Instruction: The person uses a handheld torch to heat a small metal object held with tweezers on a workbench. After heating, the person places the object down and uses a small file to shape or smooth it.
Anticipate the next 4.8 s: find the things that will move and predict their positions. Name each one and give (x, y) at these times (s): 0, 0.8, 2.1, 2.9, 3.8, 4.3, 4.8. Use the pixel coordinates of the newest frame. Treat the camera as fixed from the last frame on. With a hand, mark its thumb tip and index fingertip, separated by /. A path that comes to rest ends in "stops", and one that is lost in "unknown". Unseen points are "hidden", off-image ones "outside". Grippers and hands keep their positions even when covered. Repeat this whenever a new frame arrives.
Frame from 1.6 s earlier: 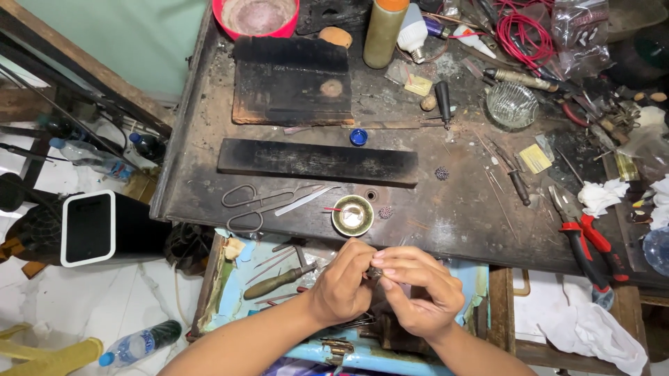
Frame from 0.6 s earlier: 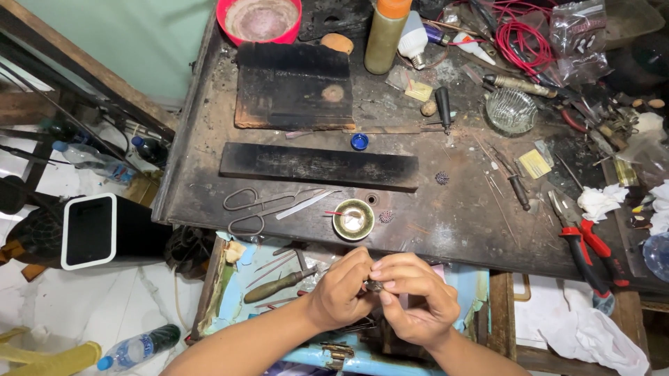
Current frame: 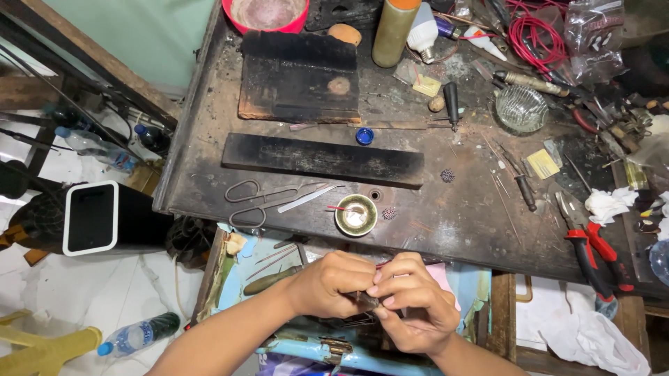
small red-handled pliers: (362, 301) (363, 300) (372, 275) (368, 277) (371, 271) (372, 264) (370, 265)
left hand: (383, 301)/(364, 298) (384, 309)/(367, 303) (387, 284)/(383, 290) (381, 285)/(375, 296) (386, 278)/(387, 287) (386, 270)/(392, 284) (382, 274)/(384, 288)
right hand: (379, 308)/(389, 303) (378, 314)/(384, 306) (391, 274)/(393, 274) (382, 277)/(386, 276) (392, 270)/(393, 269) (390, 257)/(393, 259) (384, 261)/(388, 261)

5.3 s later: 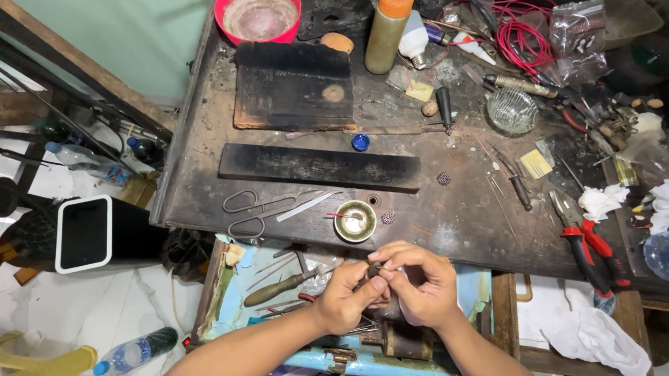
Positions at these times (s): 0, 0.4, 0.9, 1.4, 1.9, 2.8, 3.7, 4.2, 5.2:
tiny metal wire piece: hidden hidden hidden (387, 257) (385, 257) hidden hidden hidden (380, 271)
left hand: (383, 282)/(384, 297) (383, 281)/(384, 295) (396, 283)/(398, 300) (392, 281)/(400, 293) (390, 278)/(396, 294) (386, 287)/(387, 303) (387, 291)/(388, 306) (390, 286)/(395, 299) (385, 289)/(387, 302)
right hand: (387, 269)/(388, 271) (387, 270)/(387, 271) (399, 259)/(401, 260) (397, 260)/(400, 259) (396, 260)/(396, 262) (389, 269)/(394, 269) (390, 275)/(397, 275) (393, 271)/(398, 273) (388, 277)/(391, 276)

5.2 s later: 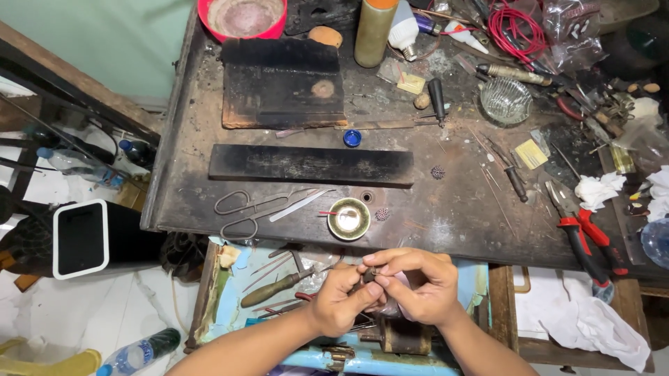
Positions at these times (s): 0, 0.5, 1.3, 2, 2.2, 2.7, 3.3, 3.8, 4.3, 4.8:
small red-handled pliers: (367, 278) (366, 278) (375, 288) (385, 298) (385, 298) (385, 298) (391, 302) (393, 292) (382, 264) (380, 263)
tiny metal wire piece: (373, 270) (373, 271) (377, 261) (379, 252) (376, 252) (373, 248) hidden hidden (396, 252) (393, 250)
left hand: (380, 287)/(382, 300) (379, 289)/(381, 304) (394, 326)/(392, 318) (369, 255)/(372, 248) (362, 251)/(366, 249) (355, 247)/(362, 246) (373, 297)/(379, 295) (383, 299)/(399, 295) (385, 275)/(397, 265) (383, 274)/(394, 266)
right hand: (381, 276)/(384, 275) (381, 278)/(383, 276) (405, 251)/(413, 254) (388, 256)/(395, 243) (391, 257)/(399, 231) (382, 255)/(387, 238) (418, 234)/(424, 222) (415, 248)/(435, 234) (406, 256)/(424, 244) (402, 259)/(421, 247)

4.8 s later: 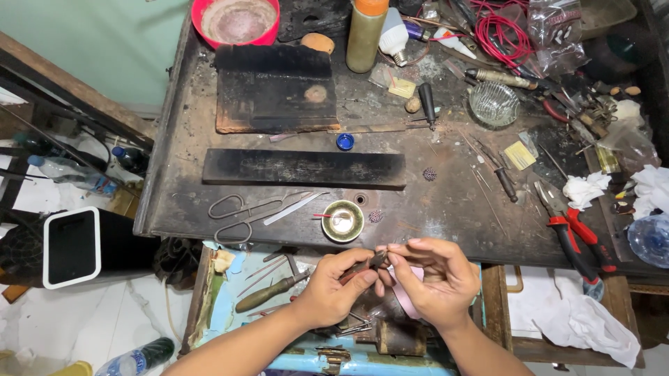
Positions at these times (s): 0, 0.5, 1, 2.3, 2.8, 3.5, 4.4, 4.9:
tiny metal wire piece: (386, 250) (383, 250) (378, 259) (375, 261) (375, 261) (377, 255) (372, 262) (372, 264)
left hand: (375, 274)/(387, 266) (376, 274)/(388, 268) (375, 280)/(378, 283) (377, 283)/(378, 290) (376, 283)/(377, 291) (378, 279)/(385, 283) stops
right hand: (394, 259)/(412, 246) (395, 258)/(408, 244) (386, 264)/(391, 252) (385, 266)/(384, 262) (384, 266)/(384, 264) (390, 258)/(389, 256) (381, 268)/(385, 264) (382, 269)/(384, 267)

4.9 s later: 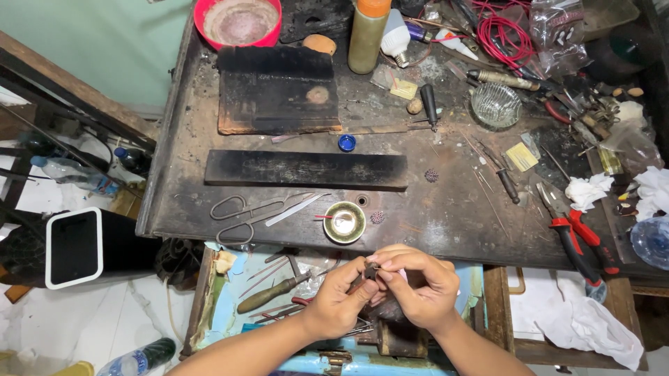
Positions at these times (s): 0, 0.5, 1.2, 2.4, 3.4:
small red-handled pliers: (367, 274) (367, 272) (389, 304) (369, 314) (369, 314)
round beaded copper ornament: (376, 217) (376, 217) (376, 217) (376, 217) (362, 245)
left hand: (375, 284)/(382, 287) (375, 283)/(382, 285) (374, 309)/(384, 298) (341, 232)/(343, 237) (354, 252)/(353, 255)
right hand: (383, 270)/(385, 268) (383, 269)/(385, 268) (436, 225)/(438, 225) (376, 228)/(382, 207) (373, 255)/(368, 237)

